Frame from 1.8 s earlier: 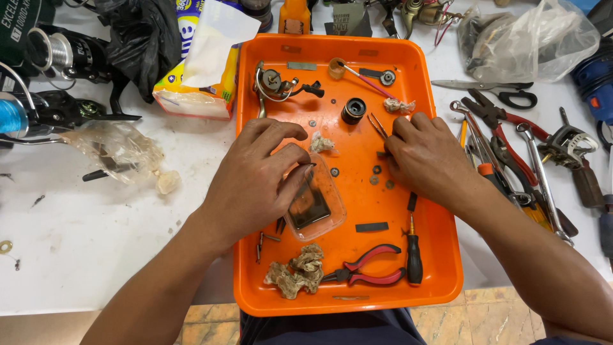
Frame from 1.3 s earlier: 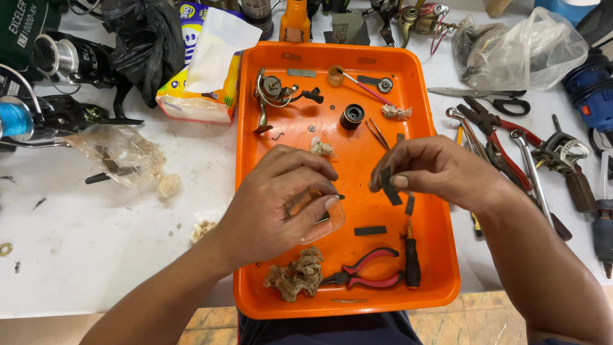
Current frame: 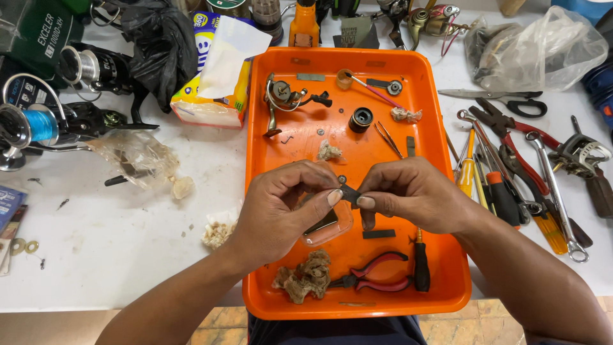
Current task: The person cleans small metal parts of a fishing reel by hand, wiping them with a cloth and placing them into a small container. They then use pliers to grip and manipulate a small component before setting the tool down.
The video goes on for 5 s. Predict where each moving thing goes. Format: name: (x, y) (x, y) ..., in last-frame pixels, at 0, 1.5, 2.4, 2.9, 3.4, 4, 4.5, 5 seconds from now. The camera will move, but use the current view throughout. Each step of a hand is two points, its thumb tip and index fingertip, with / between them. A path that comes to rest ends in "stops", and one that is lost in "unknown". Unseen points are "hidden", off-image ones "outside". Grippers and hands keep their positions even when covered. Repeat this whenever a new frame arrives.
dark sandpaper strip: (351, 196) (351, 191) (366, 198) (356, 206) (359, 201) (356, 206) (348, 194) (350, 196)
small round metal reel part: hidden (338, 184) (344, 187) (350, 194) (355, 199) hidden hidden hidden
left hand: (337, 194)/(333, 196) (333, 186)/(329, 188) (340, 191)/(336, 187) (345, 197)/(355, 195) (345, 200)/(356, 191) (351, 200)/(351, 192) (349, 196)/(344, 195) (346, 194)/(346, 194)
right hand: (361, 203)/(361, 208) (363, 201)/(366, 210) (373, 196)/(368, 191) (361, 194)/(361, 184) (365, 191)/(362, 188) (353, 199)/(351, 186) (354, 202)/(348, 194) (357, 198)/(354, 193)

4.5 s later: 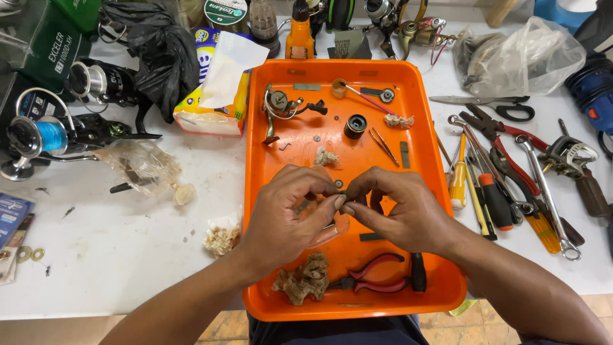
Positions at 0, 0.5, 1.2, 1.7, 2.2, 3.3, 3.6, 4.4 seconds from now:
large red-handled combination pliers: (501, 136) (501, 136) (496, 128) (508, 126) (545, 109) (351, 213) (357, 215) (363, 203)
dark sandpaper strip: (343, 196) (345, 198) (330, 183) (325, 181) (324, 178) hidden hidden (359, 183)
left hand: (343, 197)/(339, 196) (340, 195)/(340, 195) (324, 179)/(327, 175) (318, 175)/(319, 176) (314, 172)/(311, 173) (307, 195)/(312, 182) (332, 198)/(334, 197) (337, 199)/(344, 184)
right hand: (349, 203)/(343, 195) (352, 199)/(348, 194) (488, 132)/(506, 127) (494, 125)/(516, 115) (540, 116)/(562, 91) (344, 174)/(317, 198) (347, 188)/(328, 209) (346, 196)/(324, 187)

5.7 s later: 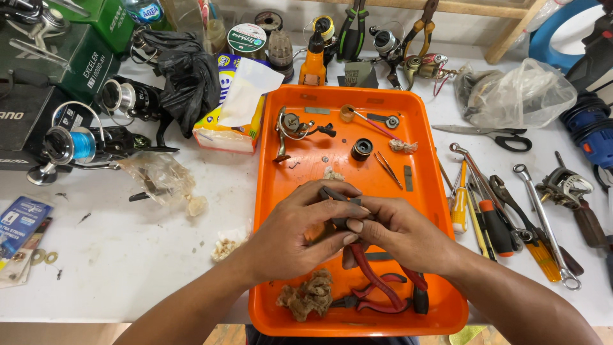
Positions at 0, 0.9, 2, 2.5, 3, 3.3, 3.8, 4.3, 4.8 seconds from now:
large red-handled combination pliers: (364, 238) (361, 241) (368, 239) (363, 243) (360, 246) (358, 241) (362, 236) (359, 232) (352, 234)
left hand: (352, 235)/(364, 215) (344, 240)/(364, 217) (349, 239)/(355, 214) (352, 245)/(346, 219) (351, 248)/(348, 222) (353, 241)/(347, 219) (350, 238)/(347, 217) (344, 235)/(347, 216) (345, 237)/(346, 219)
right hand: (351, 223)/(344, 237) (348, 230)/(349, 241) (348, 234)/(350, 239) (349, 244)/(351, 246) (344, 238)/(351, 247) stops

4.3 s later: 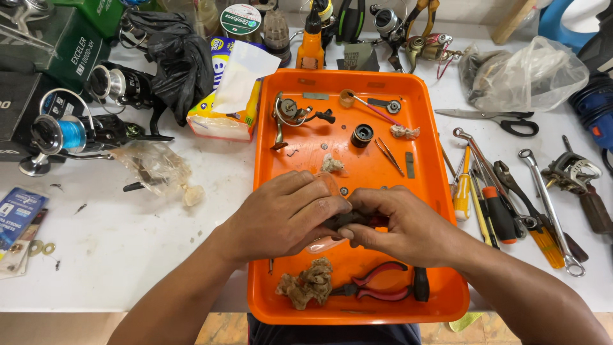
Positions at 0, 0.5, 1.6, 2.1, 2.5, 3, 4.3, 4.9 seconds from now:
large red-handled combination pliers: (358, 220) (351, 222) (360, 202) (346, 220) (348, 230) (347, 227) (341, 217) (341, 215)
left hand: (343, 224)/(345, 204) (343, 226)/(344, 207) (347, 216)/(346, 185) (339, 211)/(357, 234) (351, 213)/(357, 252) (346, 203)/(349, 255) (340, 189)/(350, 234) (339, 188)/(349, 229)
right hand: (341, 233)/(346, 230) (342, 228)/(349, 233) (373, 198)/(364, 176) (356, 215)/(353, 200) (358, 227)/(367, 220) (352, 221)/(359, 215) (346, 205)/(347, 202) (345, 205)/(350, 200)

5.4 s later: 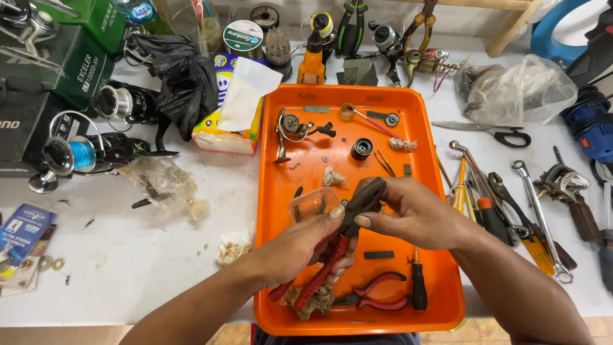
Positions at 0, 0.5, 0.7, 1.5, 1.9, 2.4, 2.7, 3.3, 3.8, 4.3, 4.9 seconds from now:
large red-handled combination pliers: (342, 233) (345, 233) (345, 235) (345, 243) (346, 241) (343, 240) (344, 240) (344, 239) (347, 244) (344, 239) (344, 240)
left hand: (342, 207)/(350, 251) (343, 208)/(351, 251) (345, 208)/(347, 256) (345, 215)/(350, 258) (346, 216)/(359, 263) (344, 214)/(354, 264) (345, 215)/(356, 264) (342, 215)/(358, 261) (345, 220)/(359, 272) (344, 216)/(358, 265) (347, 222)/(359, 263)
right hand: (357, 218)/(350, 217) (357, 218)/(350, 219) (350, 221)/(350, 220) (362, 227)/(351, 226) (348, 234)/(345, 226) (354, 232)/(346, 226) (358, 230)/(348, 224) (347, 234)/(341, 228) (357, 238)/(347, 230) (346, 236)/(340, 227) (355, 231)/(346, 222)

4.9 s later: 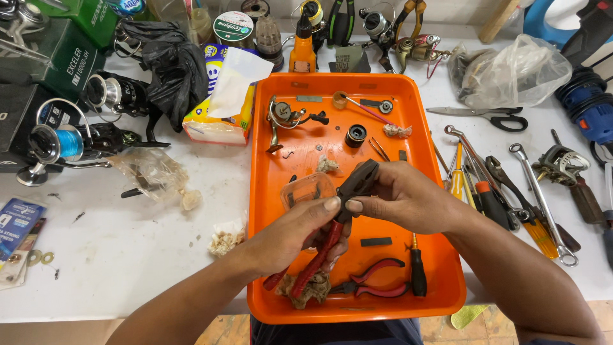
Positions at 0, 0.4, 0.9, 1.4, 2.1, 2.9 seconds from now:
right hand: (348, 208)/(339, 200) (341, 212)/(333, 204) (337, 217)/(334, 206) (341, 212)/(335, 206) (350, 206)/(342, 205) (336, 213)/(331, 207)

